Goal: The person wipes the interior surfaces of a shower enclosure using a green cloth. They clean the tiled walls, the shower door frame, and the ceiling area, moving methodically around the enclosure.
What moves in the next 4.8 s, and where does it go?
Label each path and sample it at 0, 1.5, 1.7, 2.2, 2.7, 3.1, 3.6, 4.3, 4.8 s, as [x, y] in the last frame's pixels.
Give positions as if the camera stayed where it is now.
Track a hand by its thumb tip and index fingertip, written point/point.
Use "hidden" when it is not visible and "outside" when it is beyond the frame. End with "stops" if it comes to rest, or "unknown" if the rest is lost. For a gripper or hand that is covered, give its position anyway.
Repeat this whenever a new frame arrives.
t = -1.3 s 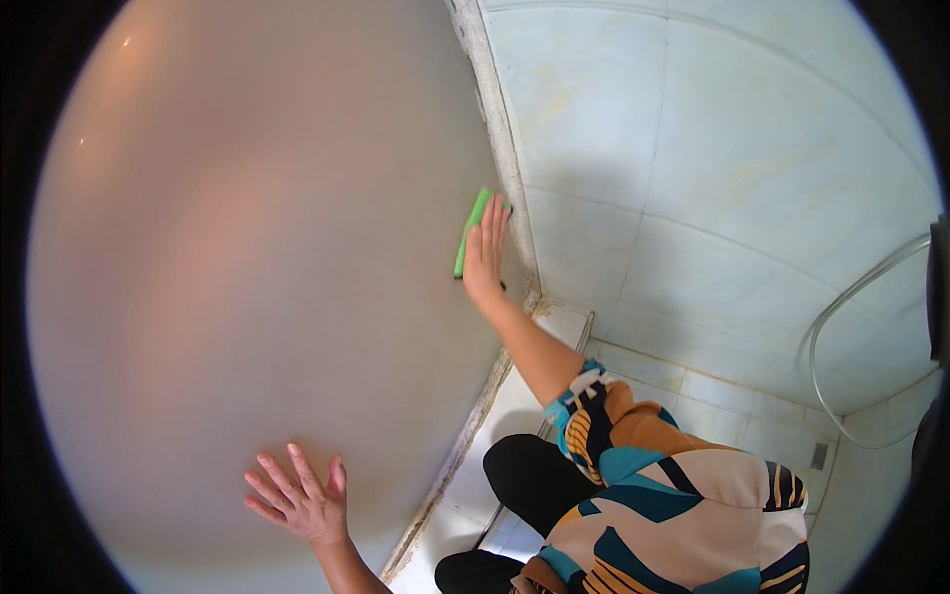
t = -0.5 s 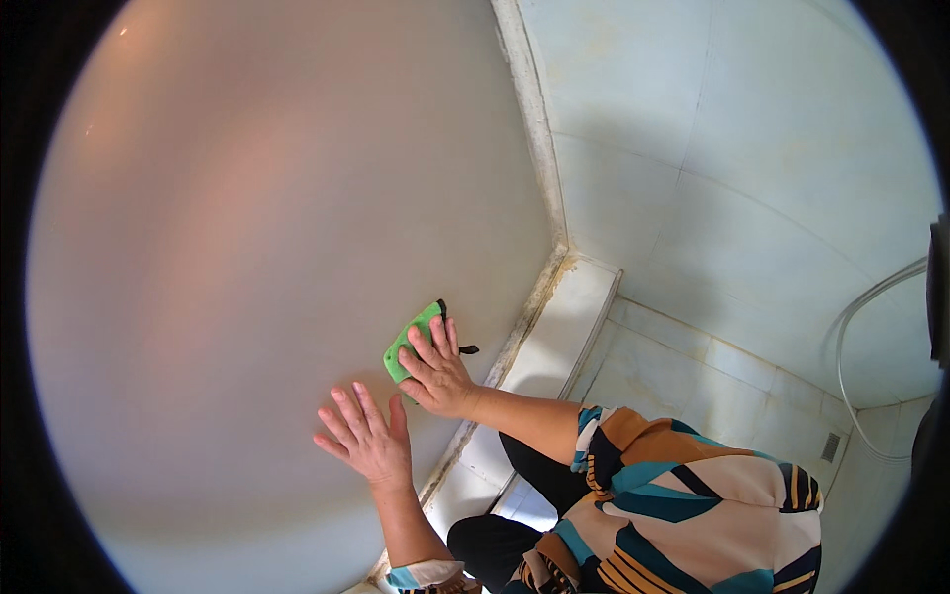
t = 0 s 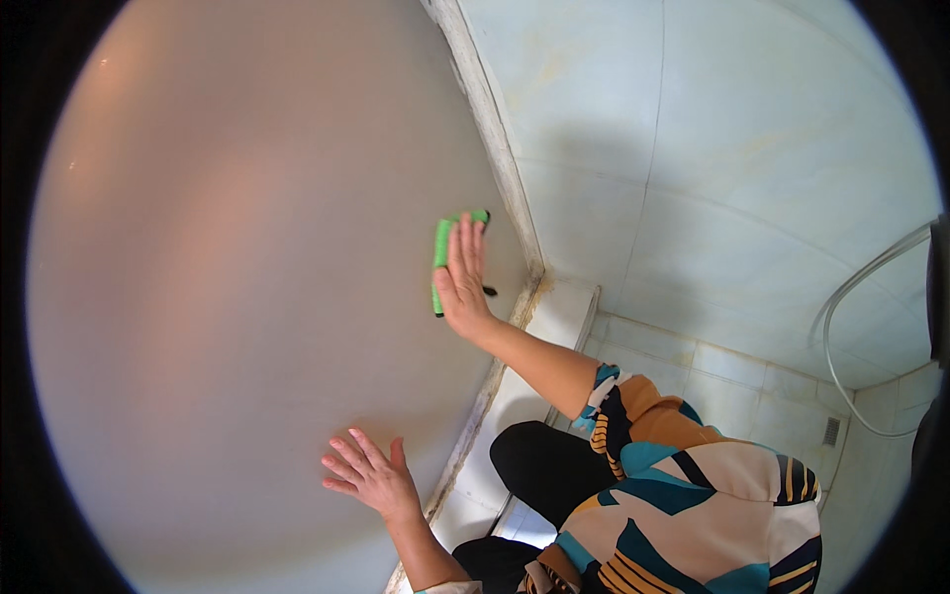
green cloth with black trim: [450, 252] [471, 295] [463, 299] [480, 281] [501, 279] [496, 295] [453, 386] [443, 330] [396, 352]
left hand: [392, 436]/[348, 427] [433, 439]/[405, 414] [424, 442]/[403, 416] [423, 442]/[403, 418] [425, 444]/[403, 417] [426, 453]/[396, 430] [398, 474]/[366, 462] [391, 473]/[362, 465] [388, 477]/[351, 485]
right hand: [441, 261]/[456, 218] [461, 298]/[480, 270] [457, 300]/[474, 271] [483, 272]/[499, 259] [509, 263]/[519, 264] [503, 276]/[514, 277] [460, 365]/[475, 363] [428, 362]/[436, 325] [390, 391]/[383, 359]

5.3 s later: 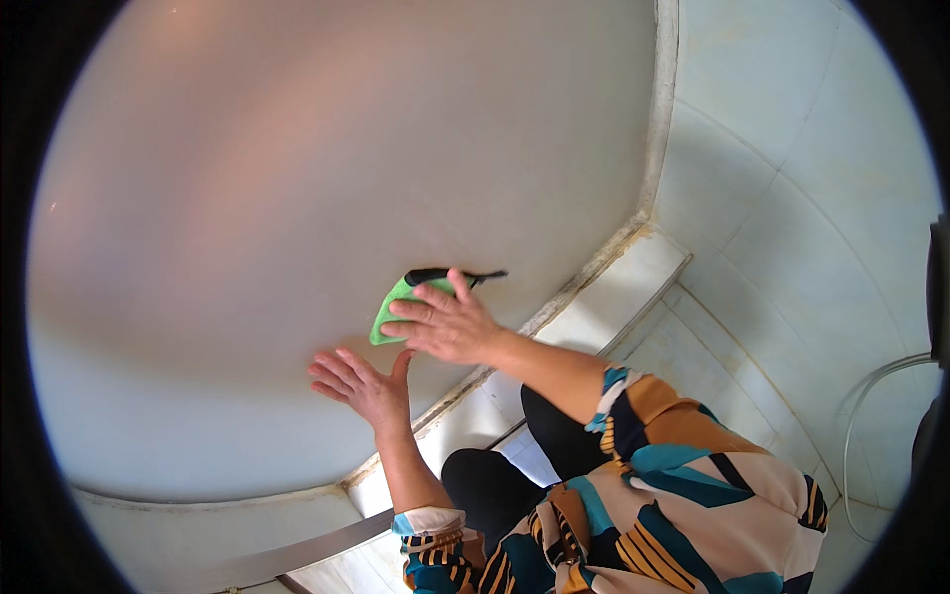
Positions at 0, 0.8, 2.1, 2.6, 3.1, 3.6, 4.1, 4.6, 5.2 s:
green cloth with black trim: [408, 303] [482, 235] [561, 268] [467, 356] [450, 354] [401, 354] [354, 300] [397, 357] [368, 382]
left hand: [409, 350]/[337, 348] [402, 363]/[312, 375] [401, 367]/[312, 374] [407, 364]/[317, 369] [443, 402]/[410, 399] [439, 365]/[406, 358] [390, 317]/[362, 306] [437, 347]/[392, 352] [394, 366]/[345, 390]
right hand: [409, 328]/[384, 311] [465, 278]/[464, 245] [569, 261]/[572, 264] [487, 333]/[476, 332] [466, 321]/[441, 336] [434, 357]/[426, 352] [422, 304]/[395, 306] [388, 295]/[353, 308] [393, 291]/[354, 304]

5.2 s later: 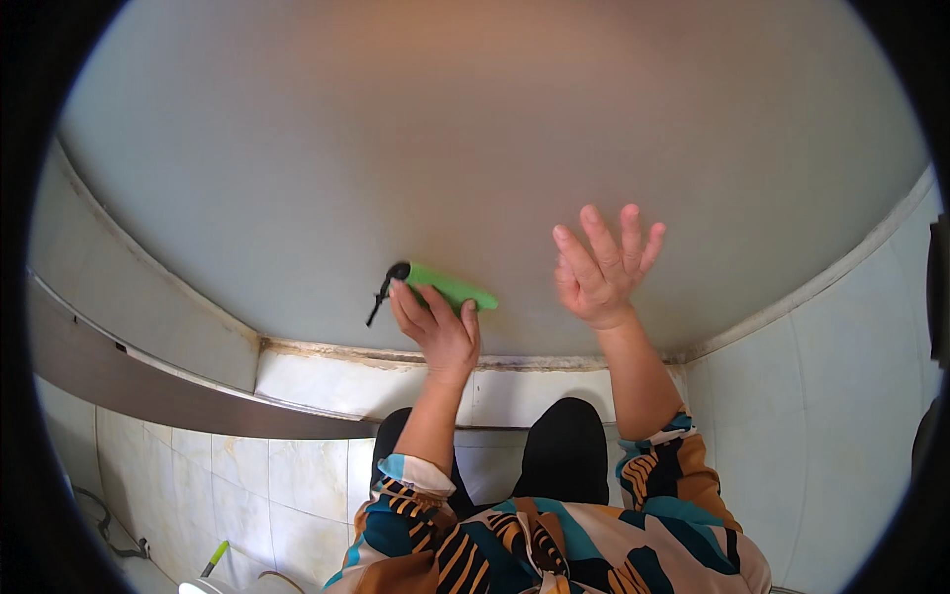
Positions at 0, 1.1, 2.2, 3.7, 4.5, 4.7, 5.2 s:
green cloth with black trim: [438, 288] [394, 300] [374, 340] [442, 311] [469, 394] [449, 395] [452, 391]
left hand: [470, 296]/[414, 274] [436, 297]/[371, 283] [355, 340]/[360, 342] [394, 331]/[369, 308] [310, 416]/[252, 437] [298, 387]/[255, 404] [282, 394]/[253, 415]
right hand: [576, 247]/[554, 225] [512, 285]/[486, 249] [515, 283]/[492, 247] [457, 336]/[441, 325] [466, 407]/[461, 398] [443, 415]/[439, 411] [463, 421]/[437, 409]

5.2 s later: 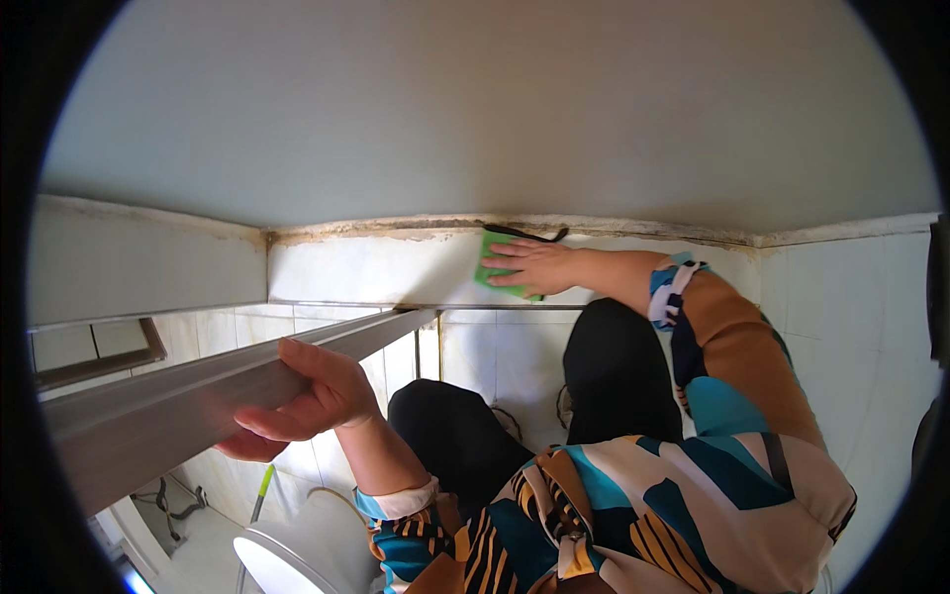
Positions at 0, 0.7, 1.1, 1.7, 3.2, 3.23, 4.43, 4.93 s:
green cloth with black trim: [505, 260] [584, 269] [631, 264] [642, 249] [709, 265] [717, 262] [727, 296] [712, 298]
left hand: [271, 339]/[226, 410] [256, 333]/[207, 374] [250, 323]/[194, 382] [415, 340]/[381, 350] [562, 297]/[583, 254] [562, 297]/[581, 254] [552, 296]/[584, 248] [552, 297]/[587, 251]
right hand: [519, 297]/[487, 283] [571, 309]/[557, 284] [615, 296]/[612, 269] [621, 276]/[623, 251] [689, 274]/[698, 254] [693, 272]/[702, 252] [727, 290]/[725, 302] [725, 291]/[718, 303]

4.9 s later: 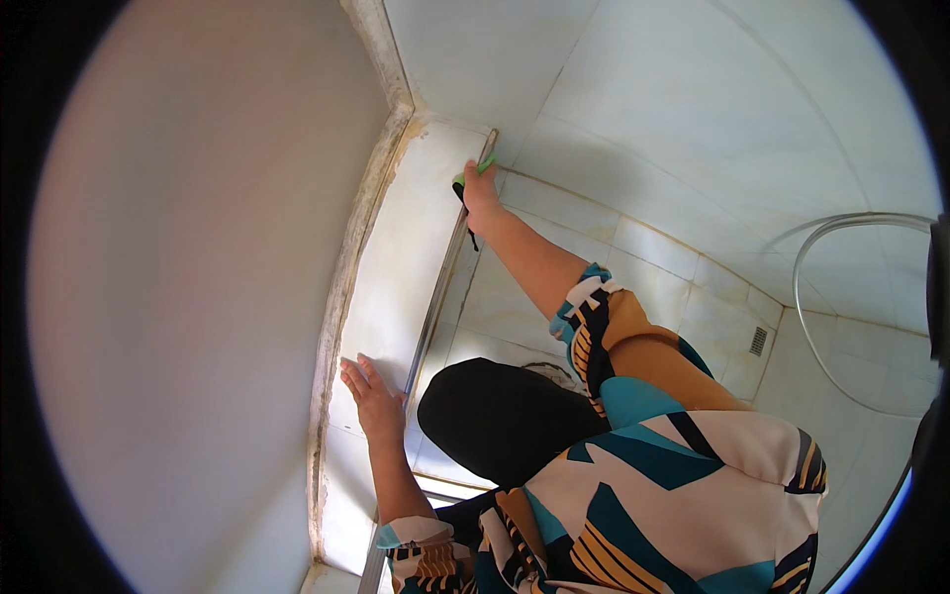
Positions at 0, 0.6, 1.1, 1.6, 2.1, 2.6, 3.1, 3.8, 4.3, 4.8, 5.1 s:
green cloth with black trim: [472, 178] [453, 226] [453, 271] [425, 327] [414, 381] [405, 414] [410, 417] [408, 420] [402, 436] [406, 420] [396, 475]
left hand: [399, 398]/[359, 357] [403, 396]/[361, 353] [406, 388]/[363, 350] [409, 382]/[365, 353] [419, 411]/[412, 414] [406, 402]/[427, 391] [381, 430]/[392, 407] [390, 433]/[405, 414] [385, 449]/[393, 425] [390, 432]/[390, 408] [380, 485]/[383, 465]
right hand: [466, 162]/[484, 165] [439, 215]/[467, 208] [434, 250]/[438, 256] [403, 318]/[436, 307] [394, 358]/[408, 369] [386, 410]/[415, 418] [395, 411]/[368, 409] [400, 414]/[372, 414] [400, 413]/[373, 415] [393, 408]/[373, 415] [390, 407]/[372, 416]

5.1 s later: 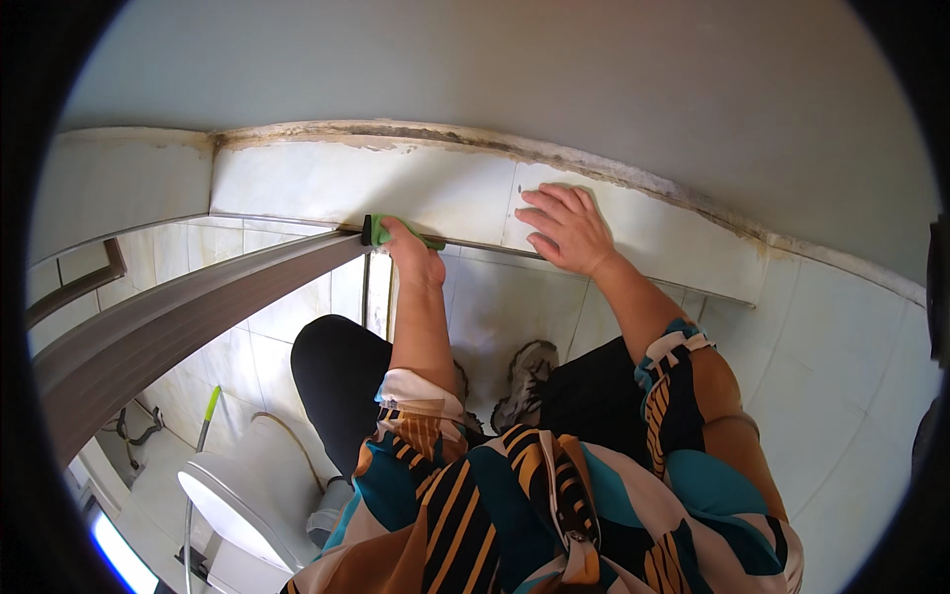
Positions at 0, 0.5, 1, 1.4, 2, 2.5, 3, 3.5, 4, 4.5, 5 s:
green cloth with black trim: [396, 235] [469, 241] [481, 248] [425, 186] [464, 178] [482, 182] [496, 198] [410, 170] [261, 233] [265, 250] [298, 253]
left hand: [382, 218]/[399, 213] [456, 223]/[465, 227] [455, 229]/[483, 222] [451, 205]/[404, 176] [411, 210]/[397, 172] [422, 224]/[399, 170] [406, 246]/[391, 205] [263, 313]/[235, 314] [260, 284]/[206, 262] [254, 286]/[204, 263] [247, 288]/[198, 265]
right hand: [537, 237]/[523, 216] [538, 228]/[524, 213] [539, 225]/[525, 211] [546, 212]/[533, 196] [425, 223]/[417, 185] [443, 229]/[432, 195] [484, 238]/[451, 221] [403, 214]/[377, 204] [297, 251]/[269, 223] [293, 254]/[262, 240] [310, 276]/[287, 233]

